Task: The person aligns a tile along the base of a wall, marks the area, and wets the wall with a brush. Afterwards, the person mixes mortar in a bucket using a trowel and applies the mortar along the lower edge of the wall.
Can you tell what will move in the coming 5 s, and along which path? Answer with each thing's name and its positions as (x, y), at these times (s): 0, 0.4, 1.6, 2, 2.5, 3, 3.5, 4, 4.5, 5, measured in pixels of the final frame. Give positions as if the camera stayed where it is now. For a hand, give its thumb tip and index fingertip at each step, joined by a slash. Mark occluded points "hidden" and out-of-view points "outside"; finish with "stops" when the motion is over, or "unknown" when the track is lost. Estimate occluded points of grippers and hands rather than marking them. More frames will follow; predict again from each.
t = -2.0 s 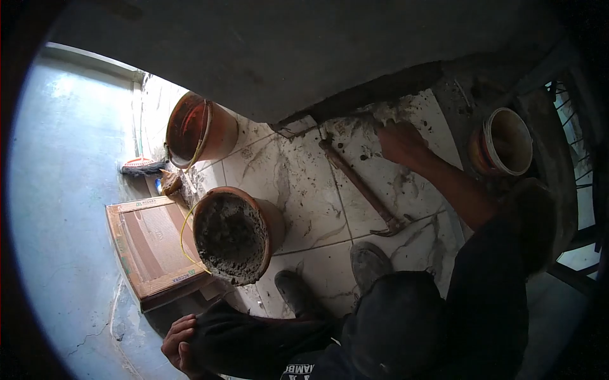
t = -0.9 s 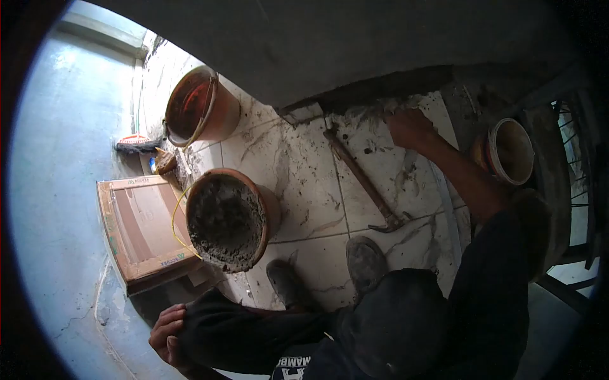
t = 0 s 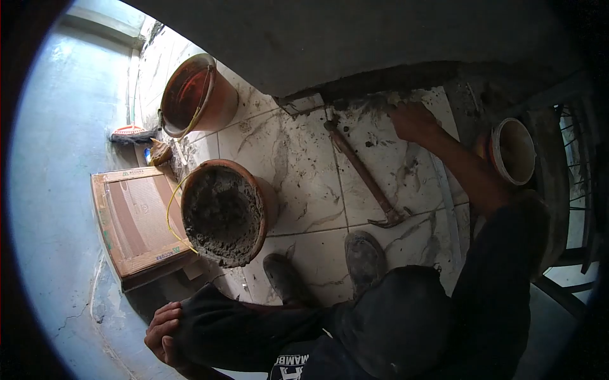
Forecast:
wooden-handled metal trowel: (383, 107) (379, 106) (380, 98) (389, 92) (387, 92) (381, 104) (396, 128) (404, 116) (390, 100) (405, 100)
left hand: (168, 339)/(177, 318) (167, 338)/(177, 319) (168, 346)/(177, 327) (162, 337)/(173, 321) (160, 334)/(172, 316) (168, 352)/(165, 330) (176, 361)/(168, 335) (222, 359)/(209, 345) (209, 353)/(197, 334) (196, 351)/(187, 331)
right hand: (402, 120)/(390, 105) (397, 118)/(386, 106) (397, 114)/(387, 102) (405, 111)/(403, 98) (402, 110)/(400, 96) (399, 123)/(390, 112) (425, 142)/(414, 129) (429, 139)/(419, 122) (414, 113)/(402, 100) (425, 114)/(419, 104)

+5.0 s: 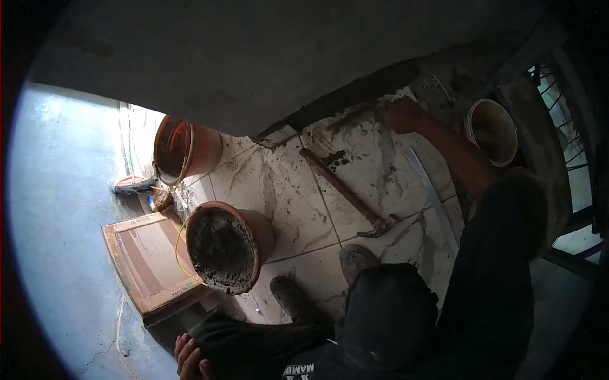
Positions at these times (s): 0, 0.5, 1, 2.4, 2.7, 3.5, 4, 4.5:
wooden-handled metal trowel: (367, 112) (364, 121) (390, 123) (381, 102) (388, 100) (383, 101) (394, 115) (379, 102)
left hand: (203, 361)/(196, 346) (201, 360)/(193, 344) (201, 349)/(194, 334) unknown
right hand: (390, 121)/(383, 113) (382, 145)/(386, 139) (400, 120)/(398, 131) (382, 106)/(370, 108) (386, 105)/(374, 104) (361, 103)/(373, 101) (378, 113)/(380, 113) (361, 101)/(362, 102)

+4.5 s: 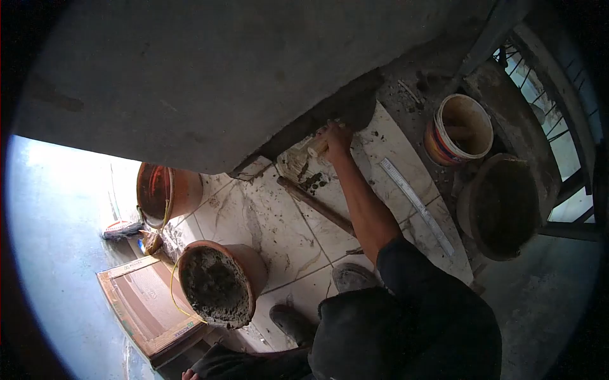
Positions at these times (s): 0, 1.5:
wooden-handled metal trowel: (347, 119) (312, 141)
right hand: (329, 121)/(331, 121) (291, 142)/(290, 142)

